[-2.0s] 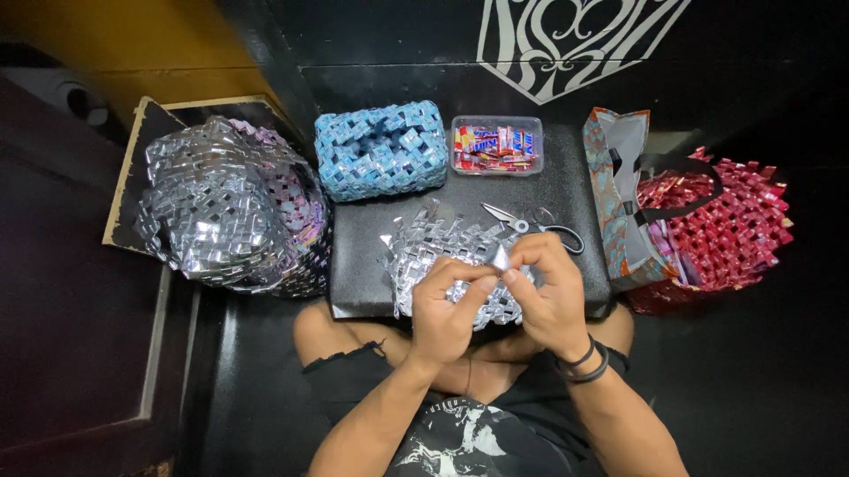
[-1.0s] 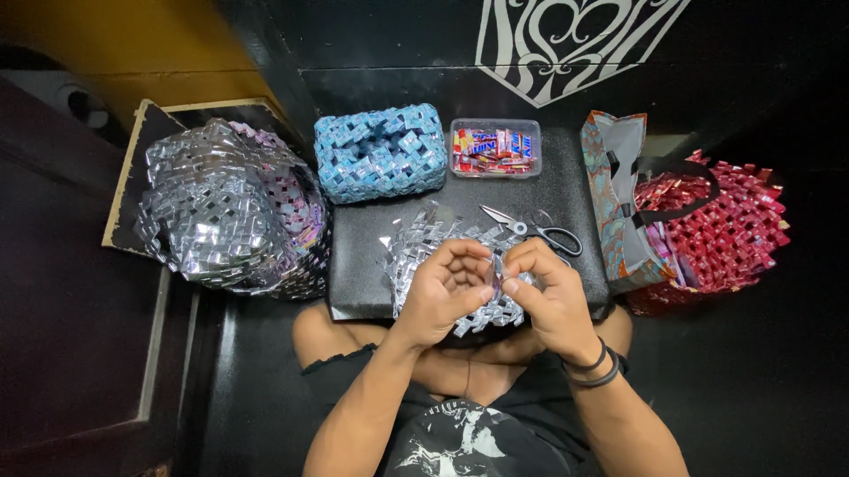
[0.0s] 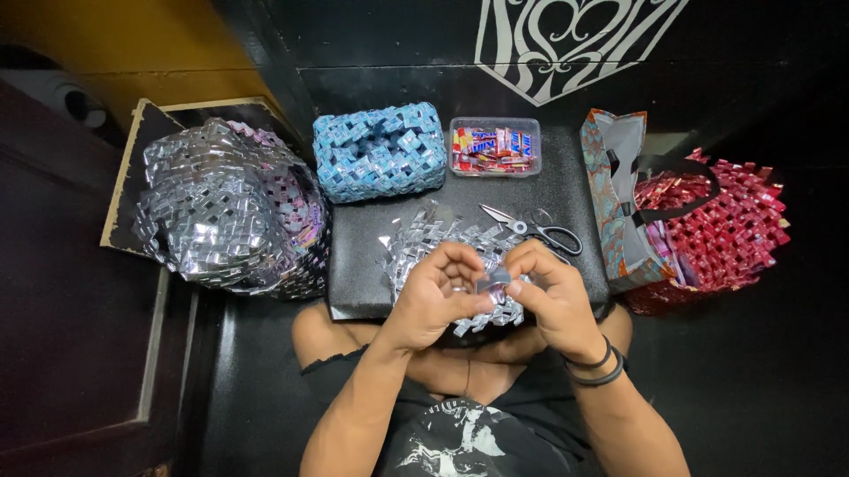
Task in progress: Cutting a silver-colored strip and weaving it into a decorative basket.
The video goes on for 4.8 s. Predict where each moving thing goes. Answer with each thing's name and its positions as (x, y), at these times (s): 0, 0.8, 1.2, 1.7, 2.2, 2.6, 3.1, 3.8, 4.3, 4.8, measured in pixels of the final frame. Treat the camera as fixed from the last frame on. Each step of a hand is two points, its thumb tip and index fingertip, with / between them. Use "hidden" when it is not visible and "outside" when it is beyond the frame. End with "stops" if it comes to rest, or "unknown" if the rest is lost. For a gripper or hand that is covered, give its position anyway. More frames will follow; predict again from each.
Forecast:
silver foil strip: (494, 278) (486, 286) (488, 258) (483, 252) (480, 256) (479, 257) (481, 265) (477, 264) (489, 265) (492, 266)
left hand: (492, 304)/(480, 262) (484, 282)/(467, 268) (481, 262)/(480, 252) (475, 261)/(469, 251) (474, 264)/(467, 254) (480, 267)/(466, 240) (480, 270)/(476, 256) (479, 268)/(476, 258) (483, 267)/(484, 264) (477, 262)/(474, 259)
right hand: (506, 284)/(507, 287) (494, 298)/(504, 302) (496, 267)/(496, 257) (492, 259)/(492, 241) (487, 262)/(483, 249) (488, 261)/(486, 243) (488, 272)/(486, 258) (491, 264)/(485, 264) (496, 264)/(501, 269) (508, 260)/(513, 268)

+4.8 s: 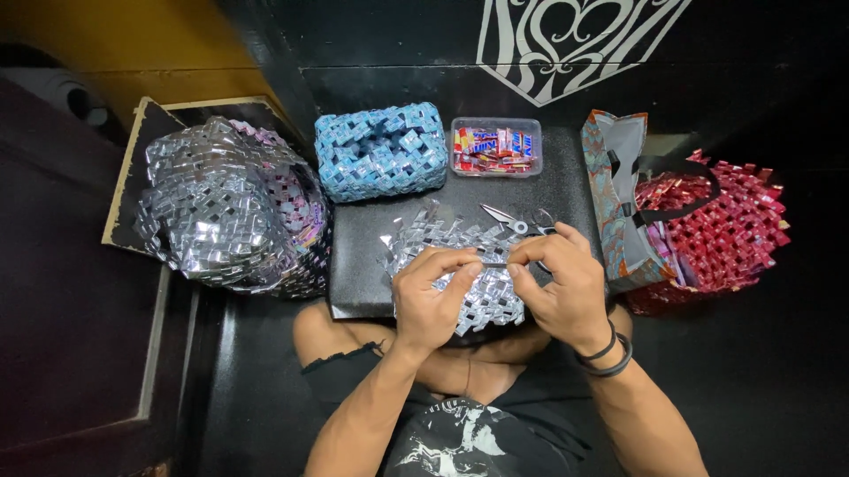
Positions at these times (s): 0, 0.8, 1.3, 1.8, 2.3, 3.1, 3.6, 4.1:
silver foil strip: (494, 265) (486, 265) (459, 238) (402, 216) (435, 220) (437, 232) (435, 200) (425, 205)
left hand: (478, 261)/(476, 259) (479, 266)/(480, 265) (445, 236)/(445, 238) (384, 231)/(385, 227) (416, 229)/(414, 224) (433, 235)/(433, 226) (434, 222)/(421, 198) (427, 219)/(422, 203)
right hand: (510, 259)/(515, 268) (494, 268)/(495, 268) (477, 236)/(479, 237) (551, 457)/(567, 443) (486, 340)/(476, 326) (447, 237)/(444, 231) (445, 201)/(444, 195) (443, 208)/(436, 203)

